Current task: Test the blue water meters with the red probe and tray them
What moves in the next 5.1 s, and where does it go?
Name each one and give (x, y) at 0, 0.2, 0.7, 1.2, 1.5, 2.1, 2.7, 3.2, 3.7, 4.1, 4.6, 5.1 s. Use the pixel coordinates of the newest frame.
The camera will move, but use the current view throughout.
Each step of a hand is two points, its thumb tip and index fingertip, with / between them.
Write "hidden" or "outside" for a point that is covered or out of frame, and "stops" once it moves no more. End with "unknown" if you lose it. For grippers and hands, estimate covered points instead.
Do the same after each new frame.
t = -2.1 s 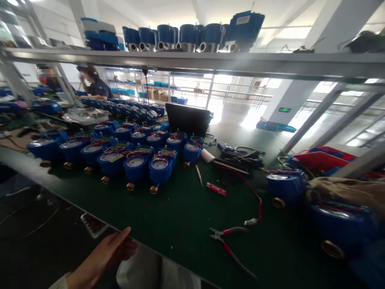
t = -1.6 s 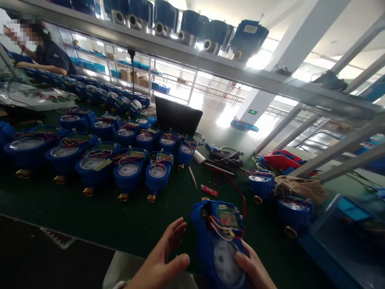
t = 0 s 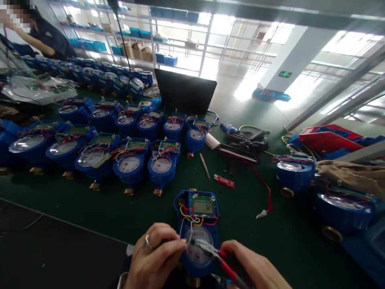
red wired probe with grey tip: (263, 214) (263, 214) (263, 214) (263, 214) (263, 214) (268, 210) (232, 209) (226, 211) (226, 212) (226, 211) (223, 209) (223, 208)
left hand: (180, 243)/(186, 244) (182, 244)/(186, 247) (185, 246)/(188, 249) (179, 244)/(185, 253) (167, 244)/(177, 251) (173, 223)/(166, 196) (200, 221)/(197, 191) stops

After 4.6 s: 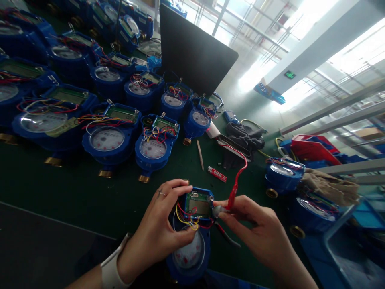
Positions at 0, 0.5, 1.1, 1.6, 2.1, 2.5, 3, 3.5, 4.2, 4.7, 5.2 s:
red wired probe with grey tip: (221, 210) (223, 213) (224, 222) (227, 222) (223, 219) (221, 219) (220, 219) (219, 216) (218, 217) (228, 225) (227, 224)
right hand: (219, 213)/(217, 211) (220, 214)/(218, 212) (222, 215)/(222, 208) (227, 217)/(226, 212) (224, 216)/(223, 210) (224, 216)/(224, 211) (223, 217)/(221, 211) (221, 213)/(218, 208) (219, 212)/(215, 208) (231, 211)/(231, 205) (224, 213)/(224, 207)

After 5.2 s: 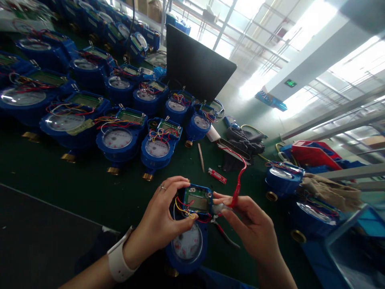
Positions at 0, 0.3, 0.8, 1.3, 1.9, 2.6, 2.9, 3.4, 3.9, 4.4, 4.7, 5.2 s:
red wired probe with grey tip: (221, 207) (220, 207) (219, 207) (220, 206) (223, 207) (219, 206) (217, 206) (219, 207) (241, 207) (242, 209) (254, 200) (227, 206)
left hand: (193, 212)/(191, 187) (193, 212)/(192, 187) (192, 212)/(192, 187) (193, 212)/(192, 187) (193, 213)/(192, 188) (193, 213)/(192, 187) (193, 213)/(192, 187) (193, 213)/(192, 187) (207, 208)/(213, 196) (228, 209)/(220, 217) (200, 184)/(190, 208) (156, 187)/(157, 184)
right hand: (222, 209)/(221, 202) (221, 210)/(220, 203) (219, 208)/(219, 204) (220, 209)/(220, 205) (226, 209)/(225, 203) (221, 209)/(219, 202) (217, 208)/(214, 204) (220, 208)/(218, 203) (251, 208)/(251, 203) (256, 210)/(255, 201) (271, 199)/(272, 193) (229, 206)/(227, 199)

